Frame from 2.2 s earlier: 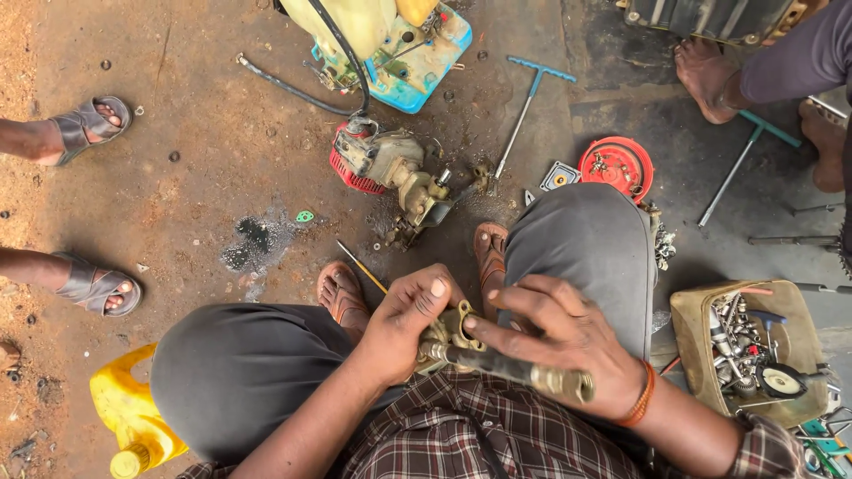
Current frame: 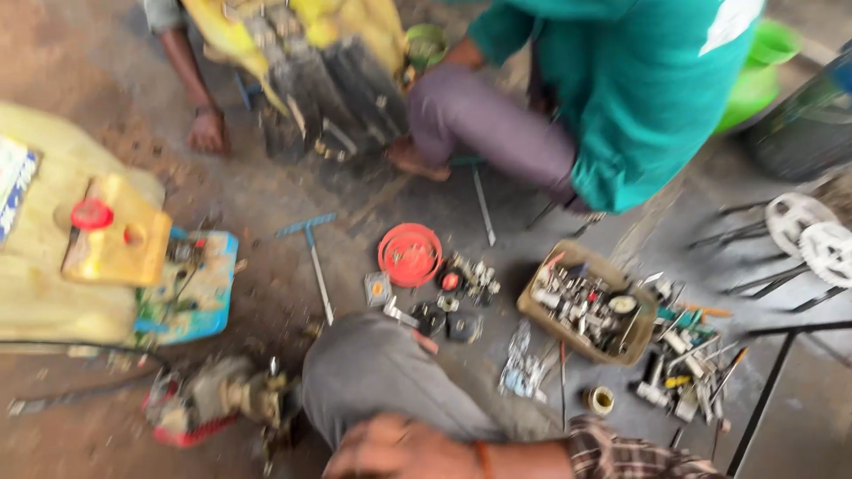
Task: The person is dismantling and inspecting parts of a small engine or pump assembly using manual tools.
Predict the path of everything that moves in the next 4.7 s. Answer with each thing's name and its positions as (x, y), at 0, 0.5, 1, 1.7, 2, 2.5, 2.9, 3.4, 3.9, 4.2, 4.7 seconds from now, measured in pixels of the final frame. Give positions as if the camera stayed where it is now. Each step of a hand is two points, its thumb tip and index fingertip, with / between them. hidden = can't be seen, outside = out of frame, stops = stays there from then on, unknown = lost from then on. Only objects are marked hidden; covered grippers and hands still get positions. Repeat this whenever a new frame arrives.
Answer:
small brass flanged fitting: (447, 303) (447, 303) (439, 297) (423, 283) (333, 446) outside outside hidden hidden hidden hidden
right hand: outside (474, 323)/(478, 302) (444, 307)/(443, 297) (434, 283)/(430, 276) (355, 447)/(325, 451) outside outside outside outside outside outside

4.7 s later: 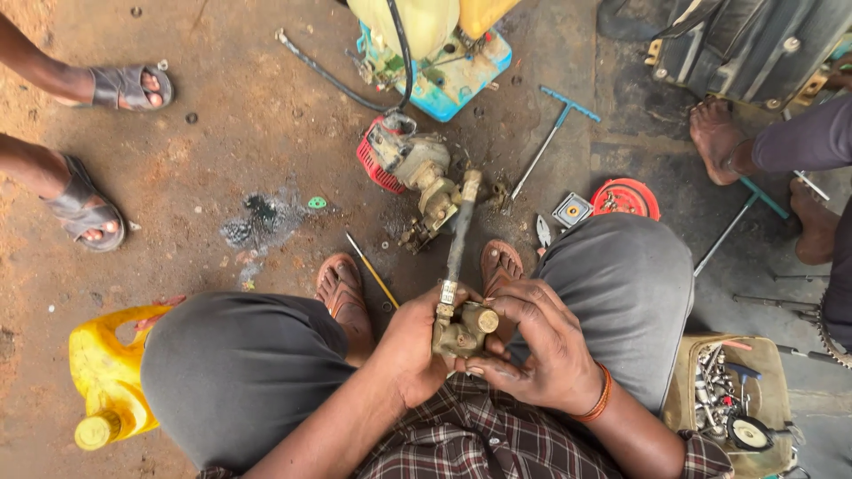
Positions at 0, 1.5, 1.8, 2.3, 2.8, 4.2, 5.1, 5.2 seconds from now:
brass pump head with short black hose: (463, 329) (478, 291) (487, 287) (481, 279) (474, 275) (464, 281) stops
left hand: (452, 286)/(477, 299) (490, 335)/(462, 289) (485, 323)/(451, 270) (482, 317)/(448, 276) (479, 310)/(444, 270) (485, 316)/(468, 291) (476, 311)/(472, 305) (476, 311)/(471, 304)
right hand: (469, 363)/(493, 302) (524, 301)/(501, 262) (504, 310)/(499, 271) (499, 298)/(493, 266) (509, 297)/(490, 258) (500, 322)/(495, 277) (500, 326)/(486, 295) (500, 323)/(492, 297)

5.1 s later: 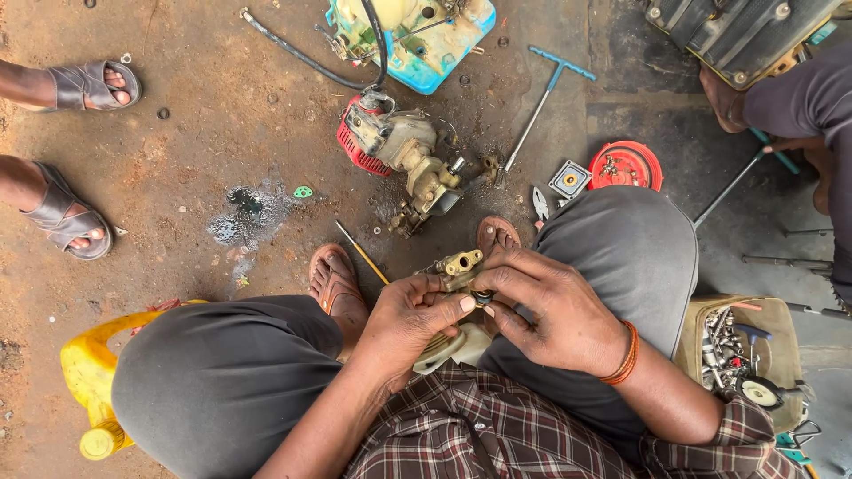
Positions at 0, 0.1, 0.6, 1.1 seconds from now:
small brass flanged fitting: (482, 297) (481, 296) (543, 254) (504, 280)
left hand: (467, 300)/(464, 292) (467, 300)/(464, 292) (459, 307)/(463, 282) (478, 320)/(465, 256)
right hand: (491, 315)/(474, 285) (490, 312)/(480, 287) (564, 272)/(539, 234) (482, 309)/(478, 238)

